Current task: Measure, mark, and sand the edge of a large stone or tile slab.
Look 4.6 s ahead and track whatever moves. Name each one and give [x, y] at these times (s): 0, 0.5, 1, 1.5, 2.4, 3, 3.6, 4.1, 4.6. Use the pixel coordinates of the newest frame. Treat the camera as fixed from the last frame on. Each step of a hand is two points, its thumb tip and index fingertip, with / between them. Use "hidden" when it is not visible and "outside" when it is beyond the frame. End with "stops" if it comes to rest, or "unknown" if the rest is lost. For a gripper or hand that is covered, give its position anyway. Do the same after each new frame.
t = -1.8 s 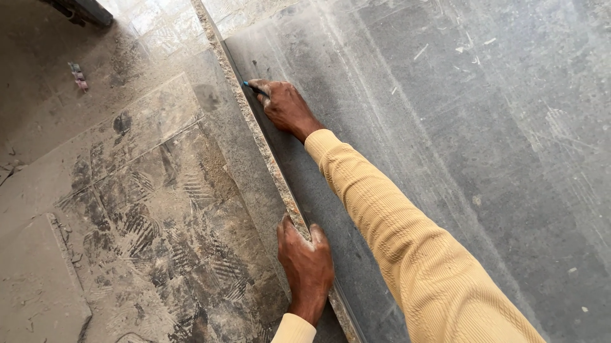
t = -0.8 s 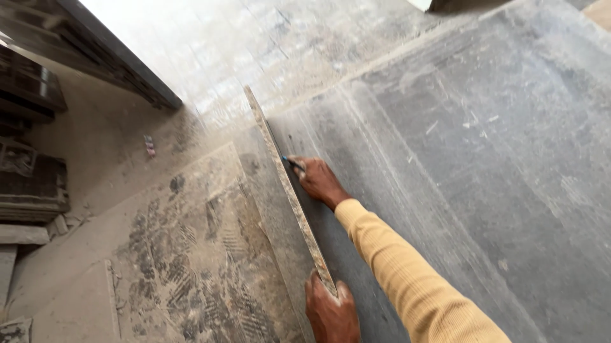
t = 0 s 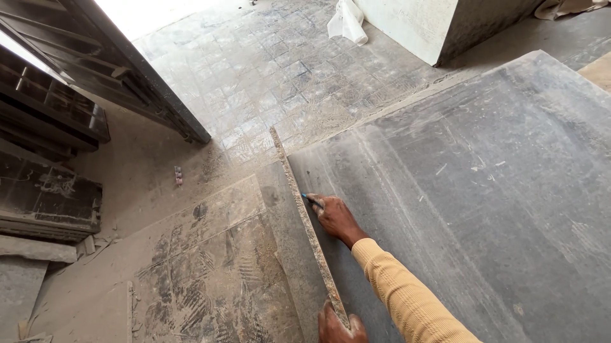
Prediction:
light blue marking pen: [312, 199] [314, 204] [313, 208] [315, 213] [319, 214] [319, 219] [320, 223] [321, 225] [323, 228]
left hand: [348, 319]/[325, 304] [349, 318]/[323, 305] [348, 317]/[324, 306] [349, 317]/[323, 305] [350, 311]/[324, 301] [349, 310]/[323, 298] [348, 308]/[322, 296] stops
right hand: [314, 205]/[308, 194] [314, 209]/[310, 199] [315, 214]/[310, 203] [316, 220]/[310, 209] [319, 220]/[314, 211] [320, 224]/[315, 214] [318, 228]/[314, 219] [319, 230]/[316, 221] [322, 233]/[318, 223]

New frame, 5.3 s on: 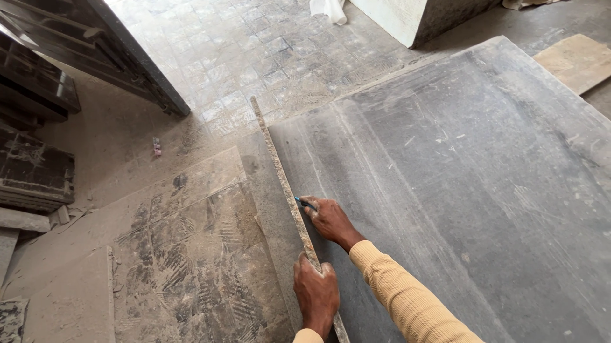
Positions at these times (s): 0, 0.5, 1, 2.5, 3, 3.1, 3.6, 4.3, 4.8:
light blue marking pen: [305, 203] [308, 209] [308, 210] [312, 223] [314, 227] [314, 228] [312, 231] [314, 235] [314, 238]
left hand: [325, 264]/[301, 256] [324, 265]/[301, 256] [322, 263]/[300, 254] [320, 263]/[297, 253] [319, 261]/[300, 252] [319, 260]/[300, 252] [316, 256]/[301, 250] [313, 249]/[297, 249] [310, 241]/[302, 247]
right hand: [306, 209]/[301, 199] [308, 214]/[303, 204] [308, 216]/[304, 206] [311, 230]/[307, 220] [313, 234]/[309, 223] [313, 235]/[309, 224] [313, 236]/[309, 226] [313, 240]/[309, 230] [311, 243]/[307, 232]

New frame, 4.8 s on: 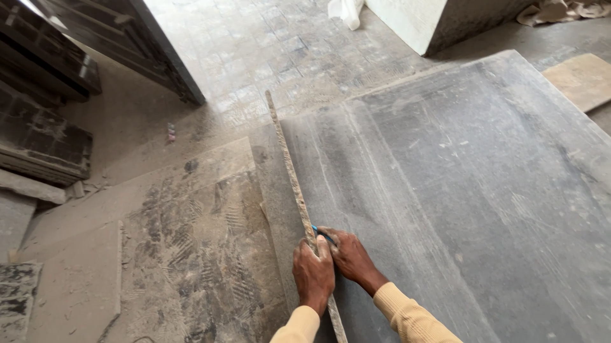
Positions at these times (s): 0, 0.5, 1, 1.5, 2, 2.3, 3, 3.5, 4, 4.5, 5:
light blue marking pen: [324, 234] [327, 239] [331, 247] [333, 251] [333, 255] [336, 259] [336, 265] [338, 269] stops
left hand: [320, 237]/[312, 242] [322, 238]/[317, 248] [317, 230]/[320, 246] [316, 229]/[320, 247] stops
right hand: [321, 239]/[317, 228] [325, 244]/[322, 234] [331, 251]/[326, 242] [334, 257]/[330, 246] [335, 261]/[331, 250] [338, 267]/[334, 254] [339, 273]/[335, 259] [341, 277]/[335, 262] [340, 279]/[336, 265] [342, 274]/[339, 266] [341, 282]/[337, 270]

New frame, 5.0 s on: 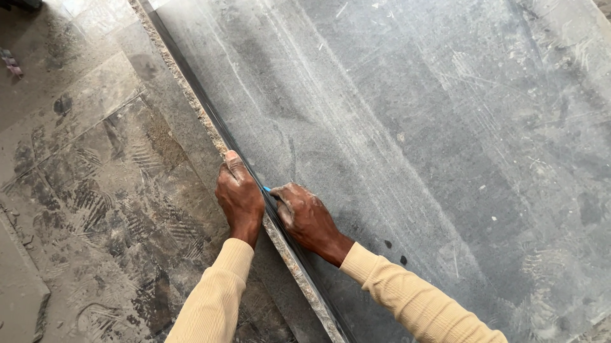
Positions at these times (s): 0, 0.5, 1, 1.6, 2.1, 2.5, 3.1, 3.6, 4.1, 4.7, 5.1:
long polished dark stone strip: [240, 172] [241, 174] [239, 177] [239, 179] [239, 182] [239, 182] [244, 184] [245, 185] [246, 188] [248, 190] [249, 194]
light blue marking pen: [275, 194] [282, 207] [284, 216] [291, 230] [295, 244] [299, 243] [301, 252] [309, 268] [318, 283] [330, 303] [341, 324]
left hand: [230, 153]/[247, 172] [230, 155]/[248, 173] [229, 155]/[247, 175] [228, 156]/[246, 176] [227, 158]/[244, 175] [227, 158]/[244, 176] [229, 159]/[244, 176] [229, 160]/[243, 176] [231, 162]/[244, 177] stops
right hand: [281, 205]/[275, 192] [286, 215]/[280, 204] [290, 225]/[285, 214] [297, 240]/[291, 230] [302, 255]/[295, 244] [301, 250]/[298, 242] [298, 258]/[297, 248] [308, 274]/[305, 265] [316, 292]/[315, 280] [329, 313]/[327, 298] [339, 334]/[339, 320]

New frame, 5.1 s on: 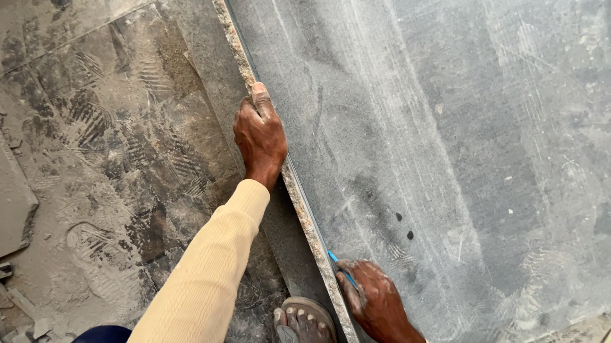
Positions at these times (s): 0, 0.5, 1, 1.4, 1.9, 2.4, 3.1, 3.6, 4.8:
long polished dark stone strip: [270, 124] [272, 125] [273, 128] [273, 130] [274, 131] [275, 130] [273, 131] [274, 132] [277, 138]
light blue marking pen: [343, 270] [353, 296] [361, 315] [369, 334] [376, 342] [376, 341] outside outside outside
left hand: [257, 86]/[268, 107] [257, 87]/[268, 109] [257, 90]/[270, 114] [257, 94]/[271, 115] [258, 96]/[271, 117] [260, 96]/[271, 116] [256, 98]/[269, 119] [256, 98]/[269, 117] [262, 101]/[263, 121]
right hand: [340, 279]/[340, 266] [353, 305]/[353, 292] [363, 323]/[358, 309] [372, 342]/[369, 331] outside/[373, 339] outside/[376, 335] outside outside outside

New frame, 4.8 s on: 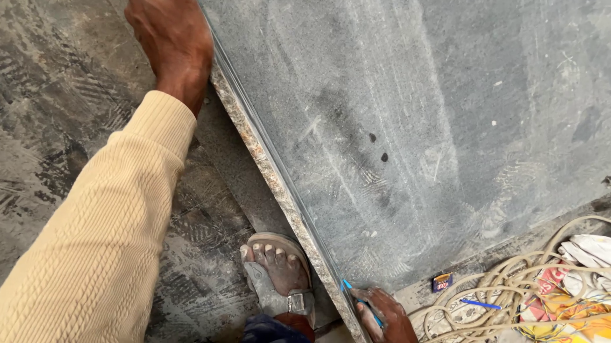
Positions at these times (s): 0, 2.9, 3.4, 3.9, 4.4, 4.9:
long polished dark stone strip: [202, 38] outside outside outside outside outside
light blue marking pen: [362, 302] hidden hidden [203, 149] [102, 264] [187, 272]
left hand: outside/[176, 11] outside outside outside/[57, 199] [58, 274]/[87, 266] [55, 270]/[89, 231]

